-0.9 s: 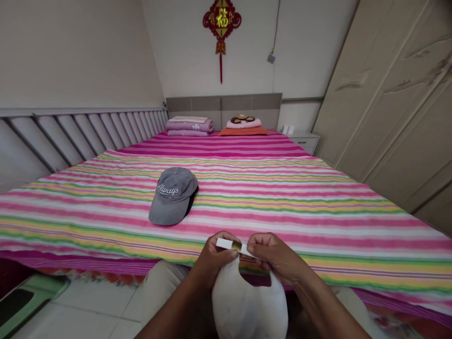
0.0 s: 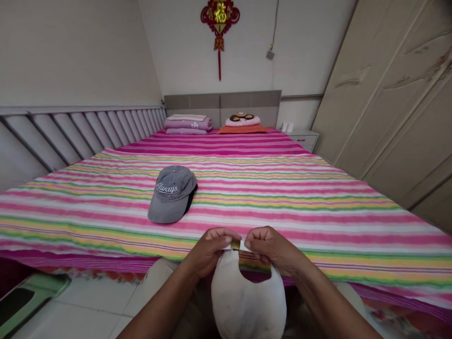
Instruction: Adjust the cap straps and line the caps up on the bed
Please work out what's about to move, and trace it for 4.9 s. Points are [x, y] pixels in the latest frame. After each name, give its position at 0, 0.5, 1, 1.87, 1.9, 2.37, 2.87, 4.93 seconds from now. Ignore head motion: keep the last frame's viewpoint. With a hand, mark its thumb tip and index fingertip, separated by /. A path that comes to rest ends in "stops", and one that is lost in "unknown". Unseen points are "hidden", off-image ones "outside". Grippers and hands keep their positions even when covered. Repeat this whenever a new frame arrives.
white CK baseball cap: [249, 300] [248, 300] [248, 300] [238, 294] [238, 294] [230, 289] [227, 296] [236, 265]
left hand: [232, 238]/[237, 237] [239, 244]/[240, 240] [238, 247]/[237, 238] [219, 240]/[226, 236] [219, 240]/[227, 237] [212, 237]/[208, 242] [211, 238]/[209, 244] unknown
right hand: [243, 242]/[251, 249] [245, 243]/[251, 250] [245, 244]/[250, 251] [253, 243]/[256, 248] [254, 242]/[256, 247] [248, 236]/[244, 240] [252, 260]/[248, 258] [270, 220]/[244, 234]

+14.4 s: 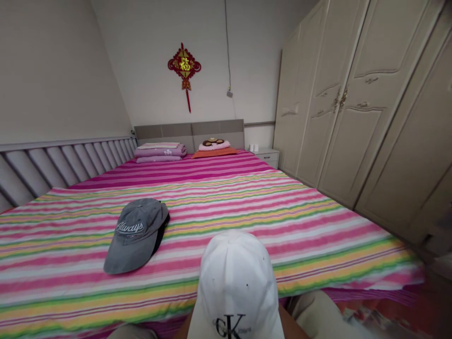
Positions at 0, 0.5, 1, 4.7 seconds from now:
white CK baseball cap: hidden [245, 286] [234, 278] [271, 218]

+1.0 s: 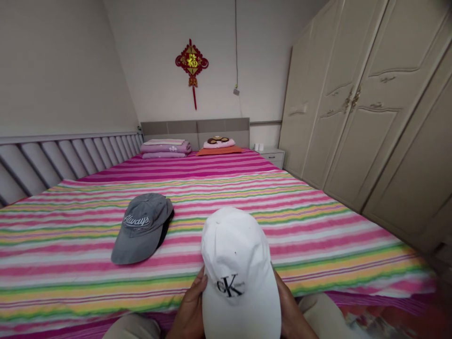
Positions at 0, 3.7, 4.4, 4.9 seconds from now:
white CK baseball cap: [239, 275] [280, 217] stops
gray 'Always' baseball cap: [143, 226] [143, 226] [140, 227] [193, 245]
left hand: [211, 279]/[212, 268] [148, 292]/[154, 285] [127, 251]/[120, 255] [179, 297]/[180, 264]

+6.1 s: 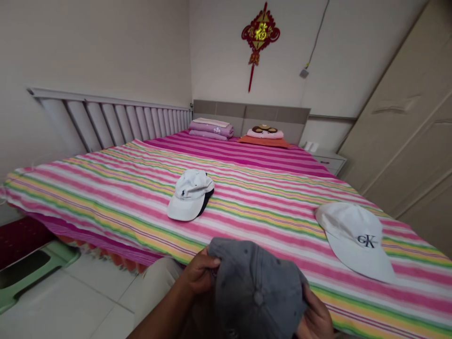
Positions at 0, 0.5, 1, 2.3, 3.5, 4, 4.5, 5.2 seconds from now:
gray 'Always' baseball cap: [258, 290] [258, 318] [262, 334] outside outside outside outside outside
left hand: [221, 262]/[229, 249] [230, 283]/[236, 277] [242, 275]/[247, 269] [257, 286]/[255, 282] [247, 277]/[249, 278] [246, 275]/[246, 273] stops
right hand: [301, 284]/[287, 281] [306, 309]/[293, 286] [336, 316]/[320, 322] [263, 281]/[265, 291] [259, 275]/[257, 287] [257, 277]/[259, 289] [255, 282]/[254, 292] [254, 275]/[252, 282]

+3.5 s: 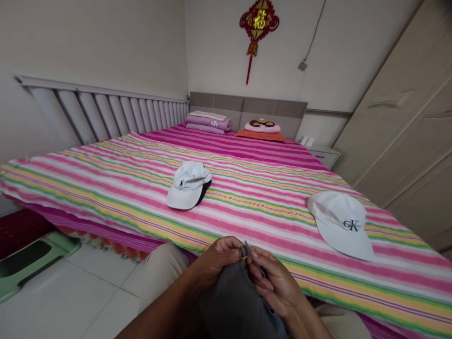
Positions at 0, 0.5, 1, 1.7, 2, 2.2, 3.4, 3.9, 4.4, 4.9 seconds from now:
left hand: [240, 252]/[243, 253] [240, 251]/[240, 249] [240, 253]/[240, 248] [238, 252]/[238, 249] [240, 256]/[240, 251] [239, 255]/[240, 251] [240, 261]/[243, 260] stops
right hand: [252, 251]/[249, 261] [250, 253]/[252, 262] [248, 256]/[247, 265] [247, 251]/[245, 257] [247, 251]/[248, 257] [249, 254]/[249, 255] [246, 256]/[249, 262] stops

